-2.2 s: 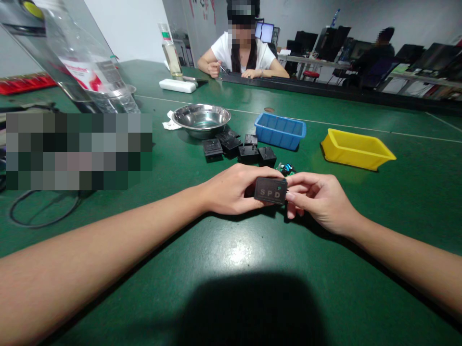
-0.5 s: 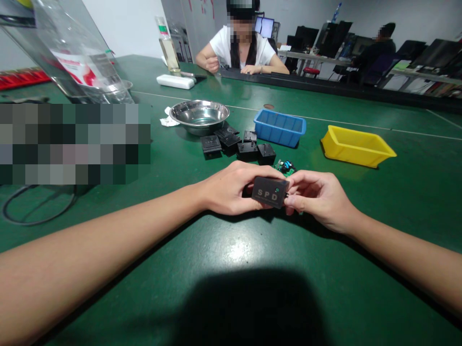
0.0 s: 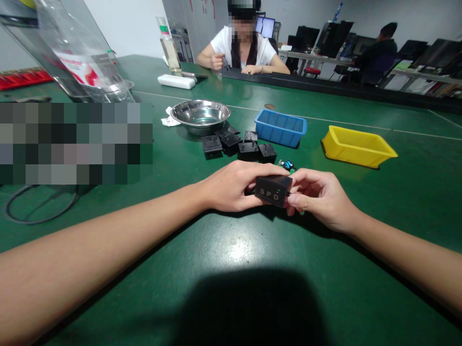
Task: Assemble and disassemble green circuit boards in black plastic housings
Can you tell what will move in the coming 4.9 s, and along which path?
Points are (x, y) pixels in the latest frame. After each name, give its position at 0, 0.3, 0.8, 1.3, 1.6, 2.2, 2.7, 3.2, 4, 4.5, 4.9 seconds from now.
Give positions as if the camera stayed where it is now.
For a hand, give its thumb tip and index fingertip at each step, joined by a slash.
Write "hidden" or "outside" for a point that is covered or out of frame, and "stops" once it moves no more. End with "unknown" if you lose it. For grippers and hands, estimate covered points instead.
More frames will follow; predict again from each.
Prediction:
black plastic housing marked SPD: (273, 190) (275, 194) (276, 196) (278, 182) (280, 185) (277, 181) (277, 172) (276, 175) (267, 171) stops
left hand: (273, 201)/(291, 180) (267, 195)/(291, 178) (268, 197)/(289, 182) (280, 199)/(289, 169) (283, 204)/(288, 177) (284, 203)/(274, 187) (283, 194)/(280, 169) (280, 192)/(278, 167) (262, 181)/(265, 167) (262, 182)/(262, 165) (266, 184)/(265, 167)
right hand: (283, 202)/(287, 195) (281, 214)/(286, 201) (281, 220)/(287, 206) (290, 190)/(287, 189) (293, 194)/(288, 195) (287, 211)/(277, 190) (283, 198)/(292, 194) (294, 179)/(304, 193) (287, 185)/(279, 173) (288, 183)/(299, 165) (295, 176)/(300, 165)

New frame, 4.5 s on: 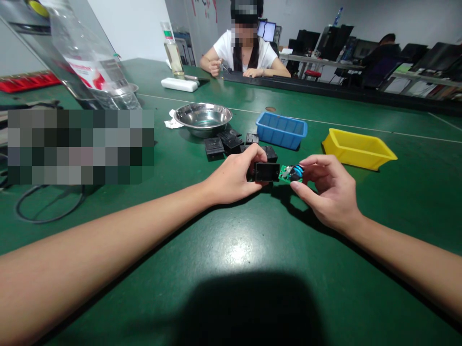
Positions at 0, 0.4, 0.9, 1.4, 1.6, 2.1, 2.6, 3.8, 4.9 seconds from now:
green circuit board: (291, 174) (294, 172) (293, 170) (292, 170) (287, 172) (279, 187) (276, 197) (274, 193) (274, 193)
left hand: (264, 183)/(264, 167) (267, 185)/(266, 169) (271, 161)/(264, 170) (266, 178)/(271, 167) (263, 182)/(273, 162) (280, 198)/(278, 182) (277, 208)/(276, 193) (276, 202)/(272, 191) (277, 181)/(277, 163)
right hand: (289, 185)/(300, 167) (296, 178)/(301, 167) (299, 166)/(299, 164) (295, 170)/(297, 163) (287, 180)/(294, 166) (282, 198)/(287, 176) (288, 181)/(283, 178) (293, 173)/(299, 163) (288, 187)/(295, 164)

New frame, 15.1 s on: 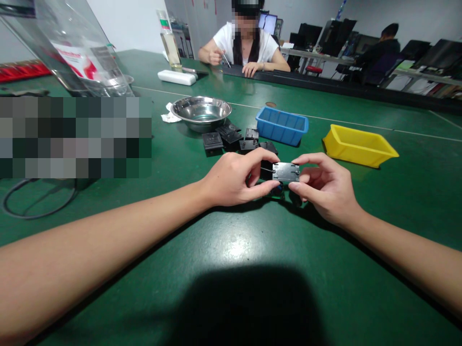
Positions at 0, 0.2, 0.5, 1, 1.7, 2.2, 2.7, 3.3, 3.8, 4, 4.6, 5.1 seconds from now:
green circuit board: (276, 190) (276, 190) (276, 190) (276, 190) (276, 190) (276, 190) (276, 190) (275, 190) (279, 186) (280, 183) (285, 179) (285, 180)
left hand: (275, 186)/(276, 166) (274, 184)/(276, 166) (274, 184)/(275, 167) (271, 183)/(272, 166) (270, 185)/(273, 168) (271, 185)/(274, 169) (274, 191)/(271, 167) (271, 199)/(268, 186) (276, 195)/(273, 181) (277, 195)/(272, 181) (276, 182)/(266, 186) (275, 184)/(266, 185)
right hand: (285, 189)/(292, 167) (286, 187)/(293, 166) (286, 189)/(293, 166) (287, 188)/(295, 167) (287, 189)/(294, 169) (288, 189)/(295, 169) (290, 184)/(297, 166) (291, 173)/(298, 167) (295, 177)/(296, 178) (289, 191)/(283, 180) (289, 184)/(296, 190) (289, 182)/(297, 191)

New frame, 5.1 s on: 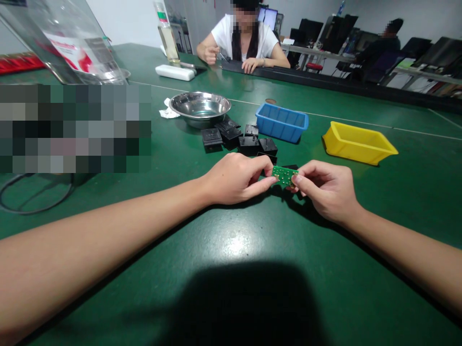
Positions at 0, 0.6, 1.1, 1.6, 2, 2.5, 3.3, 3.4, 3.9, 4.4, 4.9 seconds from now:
black plastic housing marked SPD: (268, 159) (268, 159) (268, 159) (268, 159) (268, 159) (268, 159) (268, 159) (268, 159) (268, 159) (268, 159) (265, 168)
left hand: (275, 180)/(266, 182) (270, 181)/(266, 182) (269, 181)/(264, 181) (269, 182)/(264, 181) (276, 187)/(262, 183) (273, 188)/(264, 185) (276, 189)/(264, 186) (275, 189)/(263, 187) (276, 190)/(263, 188) (263, 168)/(267, 153) (263, 179)/(264, 163)
right hand: (289, 179)/(296, 188) (289, 177)/(294, 193) (288, 179)/(293, 195) (287, 180)/(293, 195) (285, 182)/(289, 196) (282, 191)/(288, 198) (278, 189)/(289, 199) (279, 189)/(289, 200) (282, 189)/(290, 200) (288, 182)/(302, 196) (291, 174)/(304, 188)

